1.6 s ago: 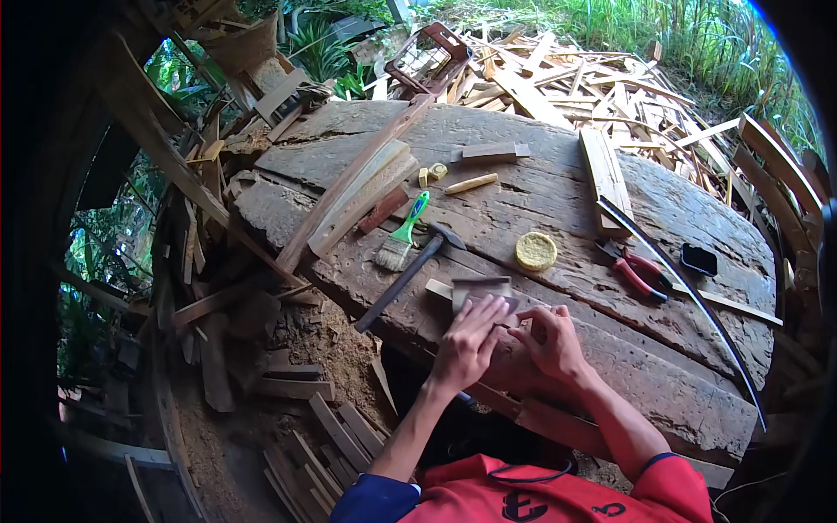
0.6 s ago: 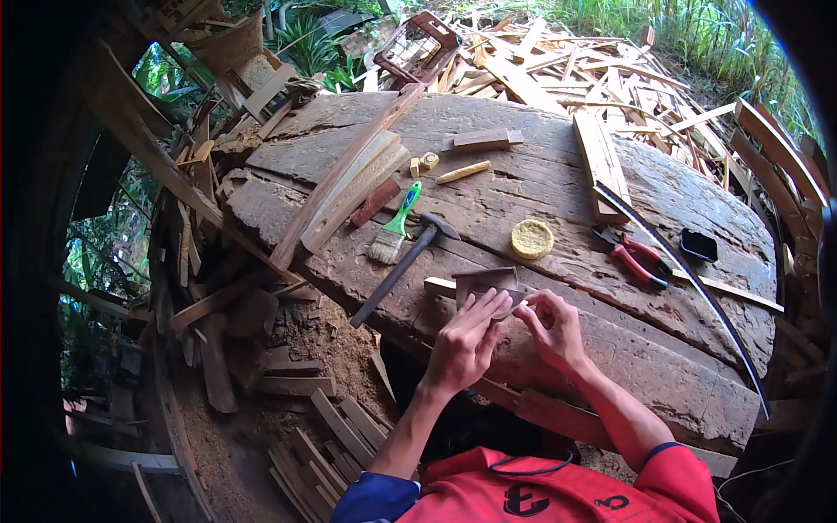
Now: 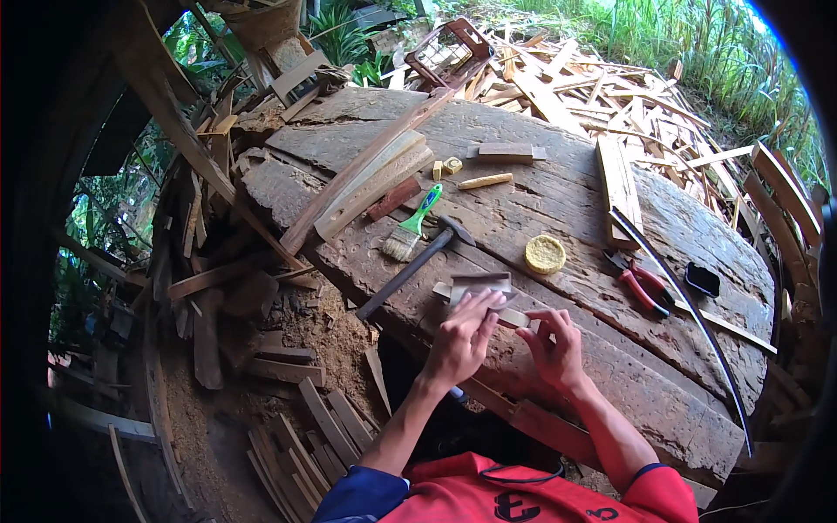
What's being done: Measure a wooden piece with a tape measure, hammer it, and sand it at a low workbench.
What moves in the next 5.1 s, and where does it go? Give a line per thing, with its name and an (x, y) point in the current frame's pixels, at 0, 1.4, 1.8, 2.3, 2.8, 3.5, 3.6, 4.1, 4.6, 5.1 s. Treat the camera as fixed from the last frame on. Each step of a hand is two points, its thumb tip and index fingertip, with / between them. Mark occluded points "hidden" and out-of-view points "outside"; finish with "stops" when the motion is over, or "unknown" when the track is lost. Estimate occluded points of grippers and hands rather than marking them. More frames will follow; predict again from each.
folded sandpaper sheet: (480, 290) (486, 299) (457, 290) (479, 288) (482, 288) (486, 290) (460, 283) (513, 299) (454, 285) (492, 298)
short pale wooden block: (483, 305) (470, 313) (472, 320) (481, 310) stops
left hand: (495, 315)/(499, 297) (487, 324)/(495, 308) (469, 306)/(473, 299) (475, 312)/(482, 299) (481, 318)/(491, 302) (484, 315)/(493, 302) (469, 304)/(475, 295) (507, 319)/(515, 299) (465, 304)/(472, 292) (486, 325)/(498, 306)
right hand: (518, 333)/(528, 315) (505, 346)/(513, 328) (500, 348)/(508, 330) (508, 337)/(520, 319) (518, 330)/(530, 318) (520, 327)/(533, 320) (521, 325)/(535, 318) (524, 326)/(539, 321) (521, 328)/(533, 317) (520, 333)/(530, 317)

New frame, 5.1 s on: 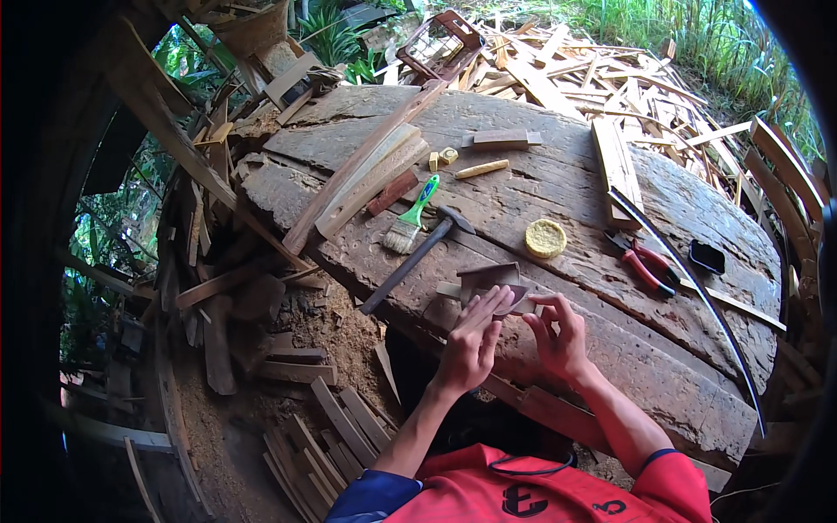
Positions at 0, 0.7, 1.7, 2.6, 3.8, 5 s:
folded sandpaper sheet: (492, 285) (497, 307) (511, 281) (479, 314) (492, 312) (487, 313)
short pale wooden block: (485, 298) (475, 287) (502, 310) (482, 324) (480, 329) (481, 322)
left hand: (487, 313)/(498, 293) (492, 321)/(491, 308) (497, 336)/(478, 318) (474, 344)/(447, 331) (473, 346)/(438, 351) (464, 347)/(451, 324)
right hand: (522, 319)/(531, 302) (512, 323)/(529, 289) (520, 321)/(512, 291) (498, 351)/(483, 323) (509, 344)/(492, 322) (505, 356)/(483, 325)

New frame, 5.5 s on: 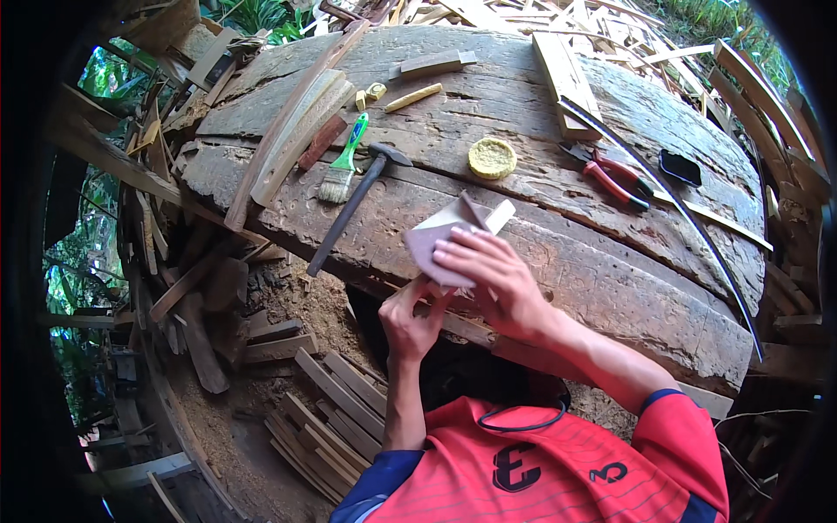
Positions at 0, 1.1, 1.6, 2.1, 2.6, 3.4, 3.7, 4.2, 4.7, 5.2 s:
folded sandpaper sheet: (446, 242) (456, 219) (434, 255) (442, 241) (465, 212) (434, 251) (437, 249) (470, 211) (443, 241) (438, 251)
short pale wooden block: (464, 248) (451, 262) (443, 254) (447, 255) (450, 257) (445, 258) (444, 255) (450, 256) (446, 252) (448, 262)
left hand: (447, 287)/(429, 266) (444, 295)/(425, 266) (435, 288)/(414, 264) (451, 286)/(420, 285) (446, 285)/(417, 302) (444, 284)/(417, 298) (438, 280)/(415, 297) (440, 282)/(417, 292) (420, 284)/(402, 265) (428, 294)/(412, 272)
right hand: (474, 276)/(446, 247) (477, 266)/(451, 241) (473, 285)/(441, 261) (475, 269)/(448, 247) (482, 261)/(455, 237) (472, 285)/(442, 263) (475, 282)/(443, 257) (490, 254)/(463, 231) (479, 275)/(449, 256) (481, 273)/(450, 257)

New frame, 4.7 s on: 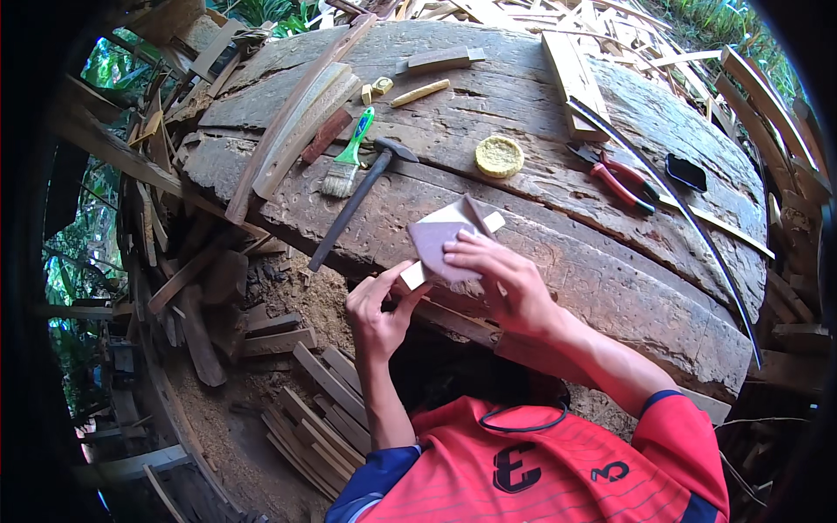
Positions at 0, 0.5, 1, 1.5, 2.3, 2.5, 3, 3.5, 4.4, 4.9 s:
folded sandpaper sheet: (449, 239) (444, 249) (476, 212) (457, 235) (460, 230) (493, 195) (447, 241) (452, 240) (482, 207) (439, 246)
short pale wooden block: (451, 251) (453, 261) (459, 260) (460, 265) (473, 251) (473, 250) (456, 244) (454, 250) (463, 254) (459, 249)
left hand: (424, 283)/(406, 263) (432, 293)/(417, 270) (446, 291)/(428, 267) (446, 293)/(432, 267) (459, 291)/(446, 272) (459, 284)/(441, 266) (449, 281)/(427, 289) (445, 284)/(423, 286) (445, 287)/(426, 266) (435, 283)/(415, 267)
right hand: (484, 275)/(455, 255) (486, 273)/(456, 256) (494, 253)/(470, 234) (486, 258)/(465, 237) (493, 256)/(476, 236) (496, 245)/(482, 222) (485, 272)/(461, 247) (483, 278)/(464, 257) (493, 255)/(476, 229) (459, 314)/(441, 257)

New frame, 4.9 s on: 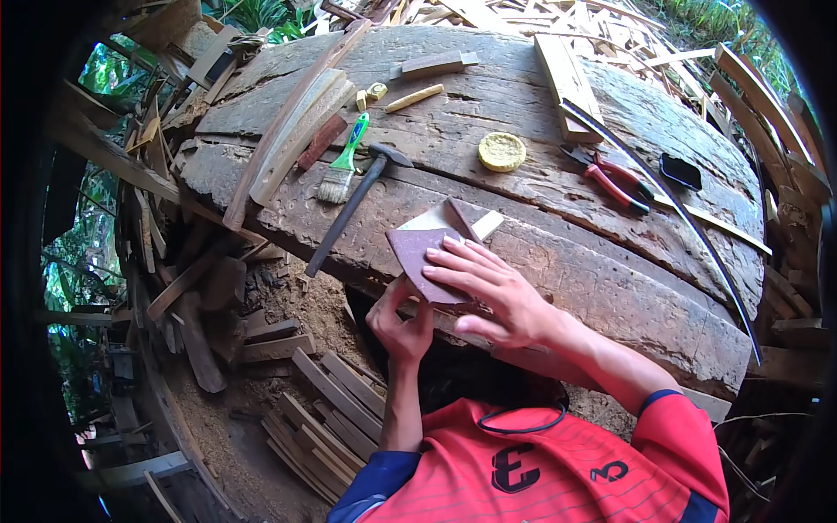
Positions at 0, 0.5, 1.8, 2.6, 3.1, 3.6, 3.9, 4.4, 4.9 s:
folded sandpaper sheet: (434, 250) (457, 224) (448, 238) (465, 225) (470, 222) (457, 234) (444, 250) (471, 230) (453, 238)
short pale wooden block: (454, 252) (452, 252) (459, 257) (446, 261) (448, 263) (441, 258) (432, 255) (443, 265) (440, 272)
left hand: (431, 286)/(411, 271) (435, 279)/(413, 260) (445, 288)/(422, 268) (446, 289)/(415, 290) (448, 289)/(416, 293) (432, 279)/(411, 291) (403, 275)/(392, 282) (425, 294)/(403, 295) (433, 298)/(410, 308)
right hand: (455, 317)/(436, 261) (457, 305)/(446, 239) (466, 287)/(440, 249) (469, 275)/(445, 240) (478, 268)/(453, 235) (468, 280)/(446, 245) (463, 300)/(435, 269) (462, 284)/(441, 246) (466, 288)/(440, 251)

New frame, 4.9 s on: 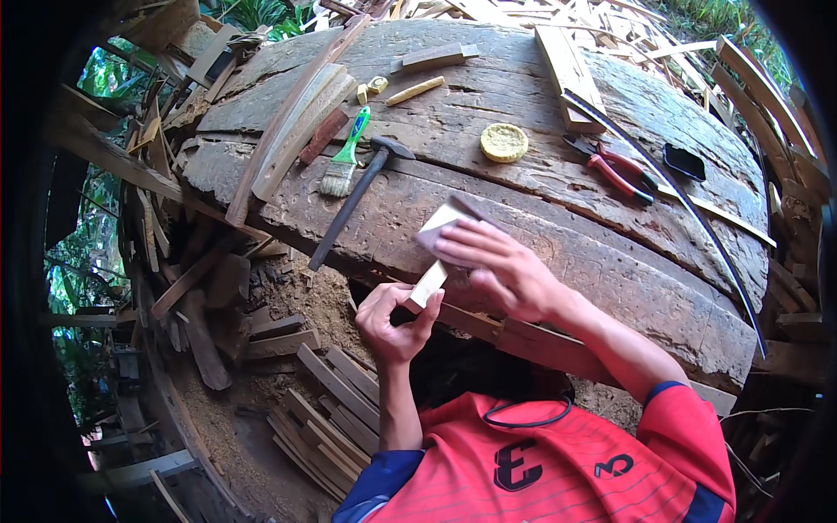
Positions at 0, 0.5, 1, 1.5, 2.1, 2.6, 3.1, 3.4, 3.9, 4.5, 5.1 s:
folded sandpaper sheet: (455, 229) (443, 250) (463, 228) (476, 218) (466, 217) (462, 224) (496, 196) (499, 198) (452, 243) (470, 222) (504, 199)
short pale wooden block: (443, 264) (445, 261) (441, 268) (444, 252) (467, 236) (470, 247) (469, 245) (467, 244) (467, 239) (463, 238) (471, 246)
left hand: (437, 290)/(414, 300) (441, 288)/(414, 304) (440, 291)/(411, 288) (420, 280)/(400, 275) (447, 276)/(431, 255) (456, 287)/(440, 261) (457, 282)/(437, 261) (450, 276)/(430, 259) (453, 275)/(432, 272) (445, 273)/(427, 272) (457, 278)/(438, 262)
right hand: (469, 279)/(443, 242) (470, 291)/(441, 263) (472, 276)/(448, 250) (477, 267)/(454, 236) (478, 260)/(454, 230) (474, 271)/(447, 241) (482, 246)/(463, 217) (486, 243)/(468, 211) (469, 285)/(438, 256) (474, 273)/(449, 241) (484, 251)/(466, 214)

